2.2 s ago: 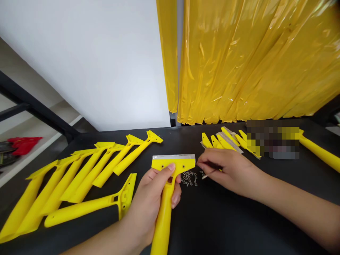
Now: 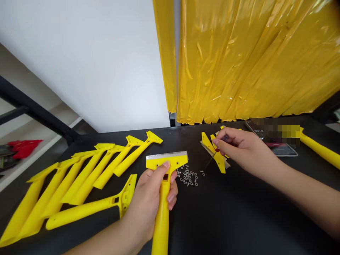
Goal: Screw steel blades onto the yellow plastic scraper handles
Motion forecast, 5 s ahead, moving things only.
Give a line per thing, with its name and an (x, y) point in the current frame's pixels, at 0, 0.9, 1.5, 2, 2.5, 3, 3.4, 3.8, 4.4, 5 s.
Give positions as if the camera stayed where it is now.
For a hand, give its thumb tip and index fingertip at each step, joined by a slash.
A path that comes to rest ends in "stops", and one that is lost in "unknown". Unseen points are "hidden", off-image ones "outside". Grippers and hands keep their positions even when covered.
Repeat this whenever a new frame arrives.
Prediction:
yellow scraper with steel blade: (164, 197) (165, 198) (167, 200) (167, 200) (167, 200) (167, 200) (167, 200) (169, 202) (173, 203) (173, 203)
small red-handled screwdriver: (217, 150) (217, 151) (218, 154) (218, 155) (218, 157) (219, 156) (220, 155) (235, 164) (223, 180) (215, 177)
small steel screw: hidden hidden hidden hidden hidden hidden hidden (196, 166) (190, 175) (189, 175)
left hand: (172, 162)/(174, 183) (174, 164)/(176, 184) (175, 166)/(175, 184) (177, 166)/(176, 184) (177, 167)/(177, 185) (177, 167)/(177, 185) (178, 167)/(177, 185) (180, 168)/(179, 189) (183, 171)/(183, 194) (187, 174)/(182, 195)
right hand: (213, 140)/(217, 148) (213, 143)/(217, 151) (215, 152)/(216, 157) (217, 152)/(219, 158) (215, 160)/(216, 164) (215, 157)/(218, 162) (215, 157)/(218, 162) (242, 164)/(239, 166) (228, 183)/(227, 194) (219, 192)/(223, 190)

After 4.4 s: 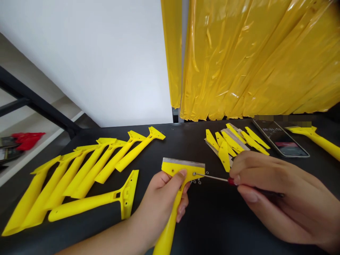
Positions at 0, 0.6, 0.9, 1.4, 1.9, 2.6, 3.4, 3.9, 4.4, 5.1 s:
yellow scraper with steel blade: (176, 202) (175, 202) (176, 202) (176, 202) (175, 202) (175, 201) (176, 201) (174, 201) (171, 197) (173, 188)
small red-handled screwdriver: (233, 181) (223, 177) (225, 182) (224, 176) (224, 177) (224, 178) (224, 177) (226, 174) (228, 172) (251, 164)
small steel screw: (195, 174) (193, 173) (195, 175) (195, 175) (194, 174) (193, 173) (193, 173) (192, 170) (190, 167) (197, 161)
left hand: (187, 169)/(186, 193) (190, 172)/(185, 193) (191, 173)/(186, 195) (191, 172)/(186, 192) (191, 172)/(185, 194) (191, 172)/(185, 194) (191, 171)/(186, 194) (189, 171)/(185, 197) (187, 166)/(183, 187) (179, 156)/(182, 169)
right hand: (237, 185)/(237, 197) (226, 193)/(231, 192) (226, 188)/(240, 194) (230, 180)/(230, 180) unknown

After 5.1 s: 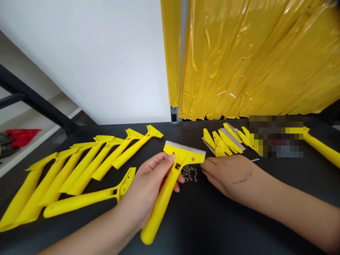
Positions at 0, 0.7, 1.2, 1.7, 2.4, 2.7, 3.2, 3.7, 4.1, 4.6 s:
yellow scraper with steel blade: (169, 184) (168, 183) (182, 205) (180, 201) (164, 176) stops
small red-handled screwdriver: (245, 162) (241, 160) hidden hidden (216, 148) (214, 148) (211, 154) (211, 154) (214, 153) (215, 153)
small steel screw: (193, 159) (193, 159) (219, 196) (213, 188) (186, 151) (184, 149) (186, 151) stops
left hand: (176, 154)/(178, 166) (174, 152)/(178, 163) (198, 175)/(201, 190) (195, 175)/(194, 169) (170, 147)/(170, 150) (168, 145)/(169, 146) (169, 146)/(169, 151) stops
right hand: (208, 172)/(208, 174) (203, 167)/(200, 169) (201, 169)/(205, 175) (205, 166)/(195, 174) (210, 150)/(199, 148) (213, 145)/(211, 147) (211, 153)/(211, 155) (212, 150)/(211, 154) (213, 151)/(213, 153) (215, 150)/(214, 152)

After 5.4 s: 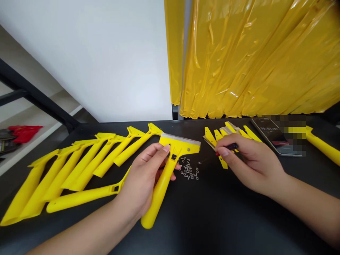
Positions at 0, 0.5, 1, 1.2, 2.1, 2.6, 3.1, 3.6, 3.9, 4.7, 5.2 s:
yellow scraper with steel blade: (166, 175) (177, 203) (180, 205) (180, 205) (179, 203) (165, 193) (164, 188) (164, 186) (163, 184) stops
small red-handled screwdriver: (218, 153) (233, 148) (224, 152) (224, 152) (224, 167) (215, 163) (211, 160) (211, 161) (209, 159) (208, 155) (207, 161)
small steel screw: (189, 149) (206, 179) (210, 185) (210, 185) (208, 182) hidden hidden hidden hidden hidden hidden
small steel screw: (200, 163) (196, 170) (191, 171) (191, 171) (189, 170) (181, 158) (177, 152) (177, 152) (176, 151) (174, 149) (174, 149)
left hand: (172, 146)/(171, 151) (189, 167)/(193, 173) (192, 171)/(196, 177) (193, 172)/(197, 178) (191, 168)/(193, 175) (186, 159)/(179, 166) (182, 154)/(174, 162) (180, 154)/(175, 160) (179, 154)/(174, 160) (178, 151)/(174, 155) (179, 153)/(176, 154)
right hand: (218, 151)/(217, 153) (241, 138)/(234, 143) (230, 143)/(225, 149) (228, 146)/(224, 150) (226, 172)/(223, 169) (224, 171)/(227, 175) (216, 166)/(216, 165) (214, 167)/(213, 164) (213, 167)/(213, 165) (210, 159)/(206, 144) (207, 165)/(210, 164)

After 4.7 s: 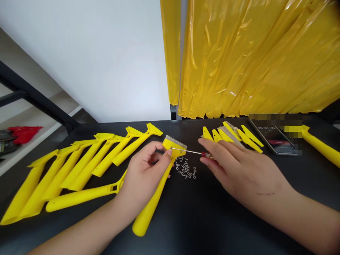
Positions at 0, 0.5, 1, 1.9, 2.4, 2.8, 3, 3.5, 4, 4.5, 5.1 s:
yellow scraper with steel blade: (161, 181) (160, 181) (160, 182) (200, 169) (336, 181) outside (315, 148) stops
small red-handled screwdriver: (205, 154) (203, 160) (203, 160) (206, 169) (322, 153) (322, 150) outside hidden hidden hidden hidden
yellow plastic scraper handle: (137, 144) (137, 144) (137, 144) (137, 144) (139, 140) (138, 140) (143, 133) (169, 174) (167, 185) (168, 194) (167, 194)
steel blade: (232, 137) (232, 137) (232, 137) (232, 137) (232, 137) (232, 137) (232, 137) (232, 137) (229, 139) (232, 142) (234, 130)
left hand: (175, 150)/(171, 155) (176, 152)/(173, 153) (173, 153)/(172, 154) (181, 159)/(179, 170) (143, 148)/(140, 136) (144, 141)/(144, 134) (148, 137)/(151, 130) (186, 161)/(182, 166) (182, 162)/(180, 179) (187, 169)/(183, 186) (188, 170)/(190, 178)
right hand: (206, 158)/(203, 144) (203, 164)/(206, 163) (204, 164)/(205, 169) (200, 175)/(203, 171) (310, 160)/(316, 161) (315, 161)/(336, 154) (309, 139)/outside (242, 112)/(231, 106) (225, 134)/(232, 134) (225, 139)/(229, 140) (229, 127)/(237, 133)

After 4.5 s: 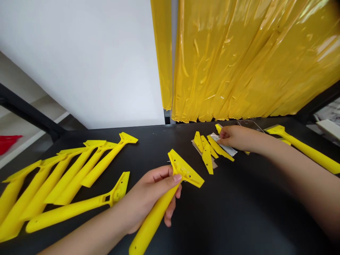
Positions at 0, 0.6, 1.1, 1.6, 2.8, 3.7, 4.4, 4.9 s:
yellow plastic scraper handle: (165, 200) (163, 200) (158, 209) (161, 212) (158, 217) (157, 216) (155, 214) (156, 211)
steel blade: (223, 145) (225, 134) (194, 175) (191, 180) (186, 186) (183, 182) (182, 180) (181, 178)
yellow plastic clamp plate: (207, 158) (207, 158) (207, 158) (207, 158) (207, 158) (200, 149) (183, 176) (182, 176)
left hand: (182, 174)/(178, 192) (183, 175)/(185, 183) (186, 178)/(190, 189) (187, 181)/(189, 194) (187, 185)/(177, 206) (185, 181)/(176, 202) (182, 179)/(181, 194) (178, 175)/(182, 188)
right hand: (217, 142)/(221, 143) (220, 131)/(227, 136) (189, 167)/(201, 174) (185, 175)/(196, 180) (194, 152)/(198, 159) (205, 156)/(213, 158) (184, 177)/(191, 181) (183, 180)/(191, 179)

